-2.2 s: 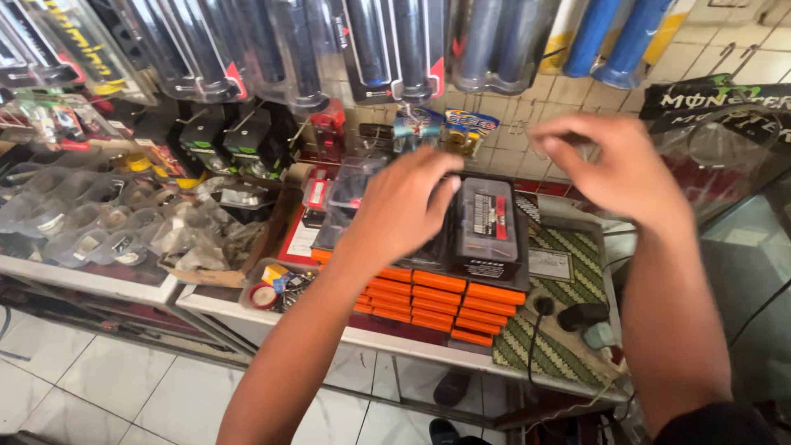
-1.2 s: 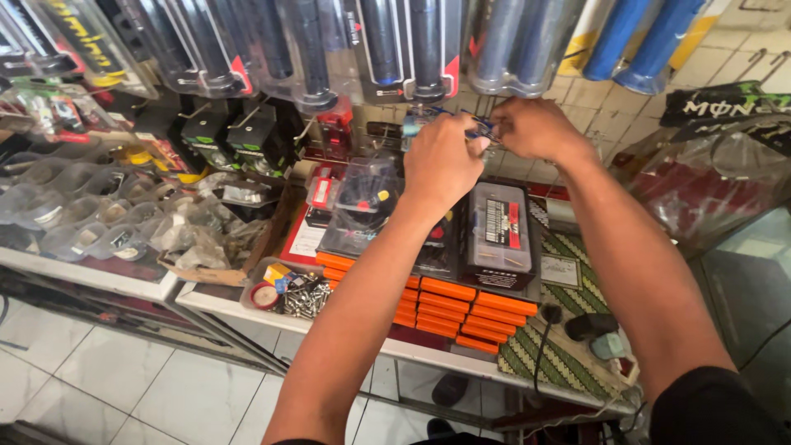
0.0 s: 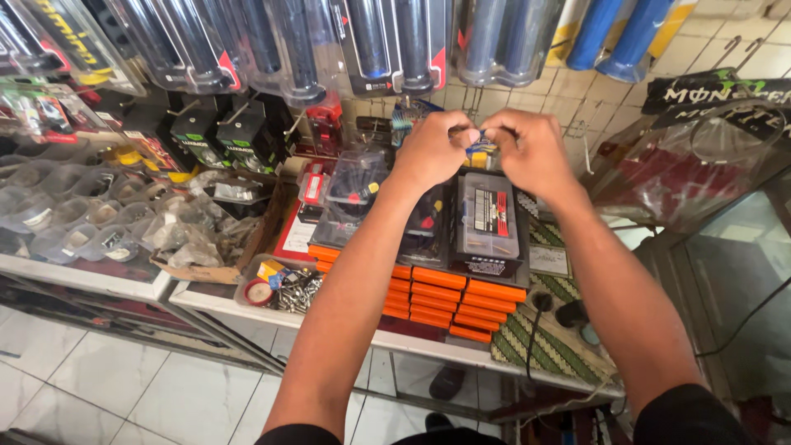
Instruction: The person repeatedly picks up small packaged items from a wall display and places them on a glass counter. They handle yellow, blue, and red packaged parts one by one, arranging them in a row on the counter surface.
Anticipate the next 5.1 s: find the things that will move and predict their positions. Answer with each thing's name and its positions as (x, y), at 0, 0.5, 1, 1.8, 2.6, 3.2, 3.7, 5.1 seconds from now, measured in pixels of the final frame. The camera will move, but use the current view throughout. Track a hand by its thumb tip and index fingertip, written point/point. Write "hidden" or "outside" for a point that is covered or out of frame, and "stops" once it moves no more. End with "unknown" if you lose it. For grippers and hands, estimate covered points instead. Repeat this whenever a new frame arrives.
blue-carded pack of yellow parts: (480, 148) (488, 150) (494, 145) (494, 137) (555, 124) (593, 231) (541, 272) hidden
left hand: (476, 135)/(471, 134) (482, 134)/(475, 132) (489, 131)/(480, 133) (489, 143)/(481, 145) (516, 136)/(478, 131) (529, 218)/(522, 187) (524, 219)/(512, 192) (529, 228)/(506, 189)
right hand: (492, 131)/(485, 128) (495, 125)/(491, 128) (504, 114)/(501, 119) (511, 117)/(490, 106) (597, 85)/(588, 82) (634, 198)/(622, 198) (540, 233)/(535, 232) (465, 240)/(457, 229)

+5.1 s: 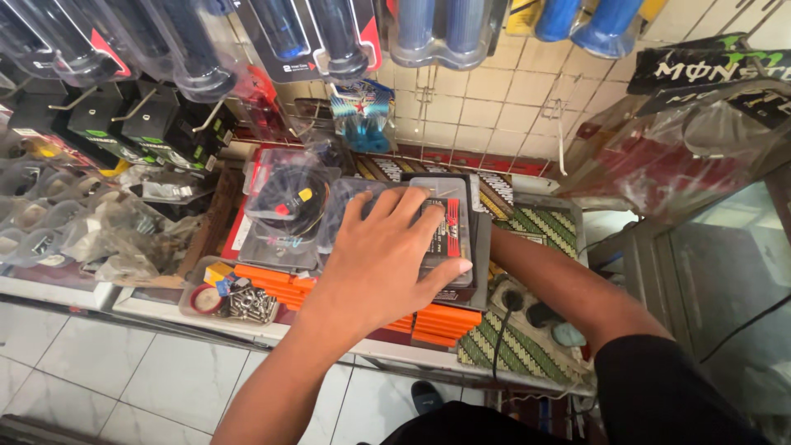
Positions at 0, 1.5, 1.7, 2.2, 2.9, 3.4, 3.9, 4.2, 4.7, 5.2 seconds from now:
white metal display hook: hidden hidden hidden (459, 178) (520, 230) (525, 259) (582, 322) (520, 213) (483, 139) (471, 125)
left hand: (463, 268)/(436, 214) (451, 276)/(423, 226) (447, 276)/(419, 225) (440, 283)/(416, 233) (455, 265)/(453, 191) (503, 253)/(517, 239) (502, 247)/(526, 235) (465, 194)/(506, 159) (415, 178)/(423, 153) (414, 184)/(418, 163)
right hand: (424, 234)/(416, 222) (423, 239)/(415, 228) (428, 230)/(420, 218) (477, 159)/(476, 167) (564, 229)/(567, 226) (512, 249)/(521, 249) (565, 278)/(590, 264) (540, 206)/(531, 195) (496, 138)/(496, 127) (483, 118)/(482, 108)

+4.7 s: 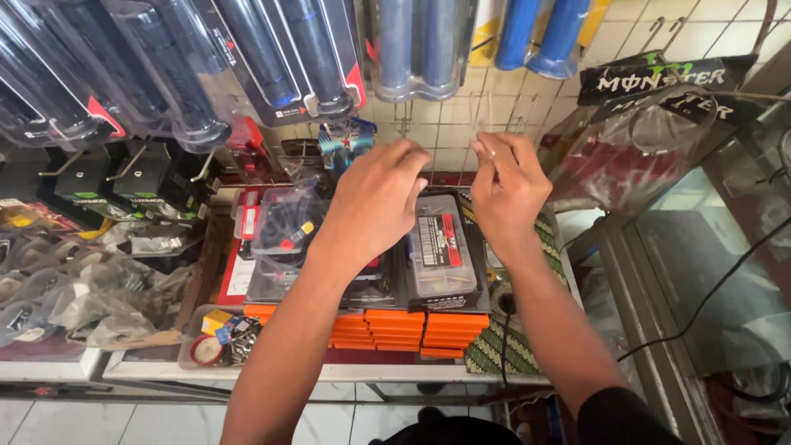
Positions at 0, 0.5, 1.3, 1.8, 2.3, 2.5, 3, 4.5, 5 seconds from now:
blue-carded pack of yellow parts: (493, 268) (493, 268) (493, 268) (493, 268) (493, 268) (493, 268) (493, 268) hidden (493, 235)
white metal display hook: (482, 138) (469, 131) (479, 138) (473, 127) (479, 122) (468, 131) (470, 135) stops
left hand: (421, 185)/(425, 162) (419, 191)/(420, 172) (417, 199)/(422, 167) (417, 202)/(421, 168) (420, 202)/(418, 171) (420, 200)/(417, 171) (417, 200)/(418, 170) (462, 262)/(461, 230) (469, 272)/(466, 244)
right hand: (483, 144)/(483, 135) (469, 130)/(467, 122) (481, 145)/(475, 136) (476, 143)/(472, 135) (481, 129)/(477, 120) (472, 138)/(466, 129) (473, 147)/(468, 137) (473, 279)/(469, 255) (489, 255)/(490, 226)

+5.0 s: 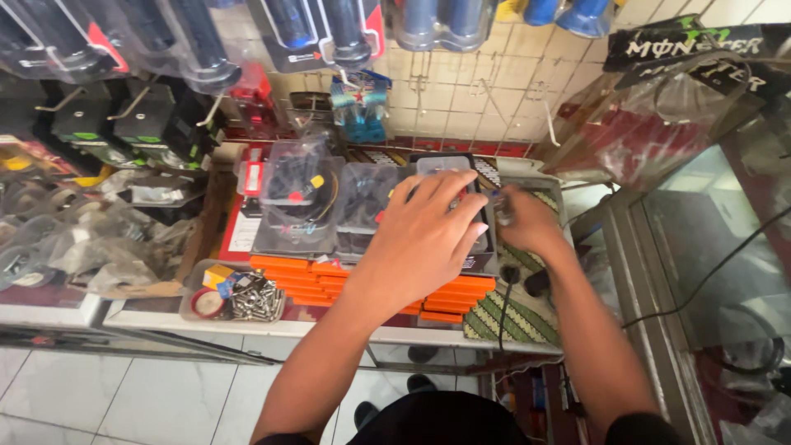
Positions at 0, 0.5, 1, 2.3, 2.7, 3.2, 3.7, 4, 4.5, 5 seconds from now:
blue-carded pack of yellow parts: (499, 203) (534, 294) outside outside outside outside outside outside outside outside
left hand: (478, 231)/(478, 203) (477, 328)/(454, 274) outside unknown
right hand: (492, 224)/(495, 195) (534, 320)/(555, 263) outside/(211, 417) unknown

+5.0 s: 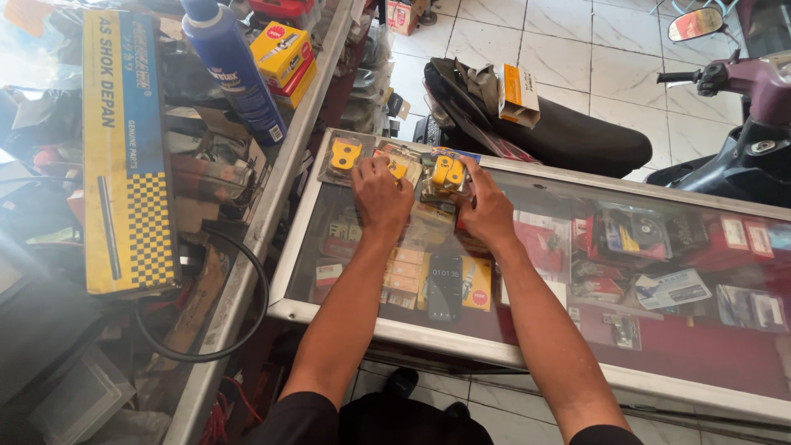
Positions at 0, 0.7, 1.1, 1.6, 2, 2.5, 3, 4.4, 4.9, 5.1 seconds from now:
blue-carded pack of yellow parts: (449, 172) (458, 166) (454, 166) (467, 168) (470, 158) hidden hidden hidden hidden hidden
left hand: (402, 179)/(386, 159) (418, 166)/(391, 140) (419, 167)/(392, 145) (455, 196)/(443, 152) (465, 190)/(447, 149) (610, 317)/(626, 292) outside unknown
right hand: (453, 198)/(463, 157) (463, 190)/(473, 149) (457, 190)/(471, 149) (474, 189)/(483, 152) (477, 180)/(492, 147) (582, 292)/(594, 278) outside unknown

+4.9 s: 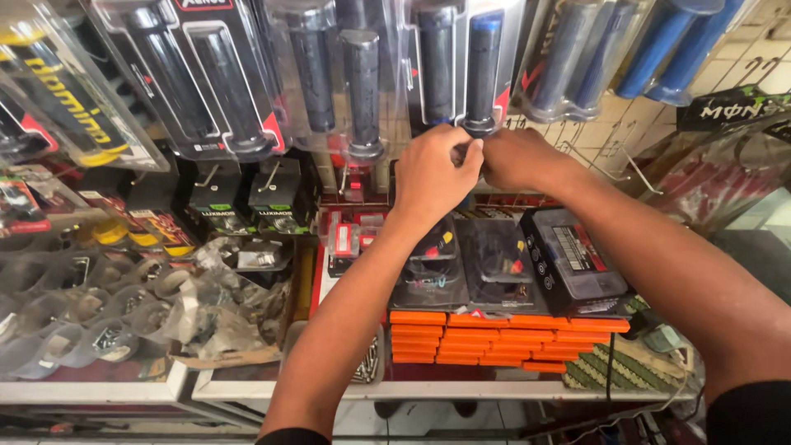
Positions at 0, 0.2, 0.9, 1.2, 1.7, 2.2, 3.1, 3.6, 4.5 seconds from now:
star-logo pack of turquoise parts: (474, 184) (471, 187) (480, 184) (484, 182) (489, 181) (483, 186) (507, 168) (530, 298) outside
left hand: (480, 143)/(472, 148) (479, 145)/(468, 151) (481, 143)/(474, 136) (484, 143)/(486, 138) (484, 143)/(480, 142) (476, 152)/(475, 149) (504, 155)/(476, 134) (505, 332)/(484, 304) outside
right hand: (491, 174)/(485, 165) (488, 169)/(486, 153) (488, 179)/(497, 171) (498, 169)/(490, 161) (505, 152)/(499, 149) (504, 153)/(496, 147) (547, 135)/(539, 137) (554, 316)/(576, 265) outside

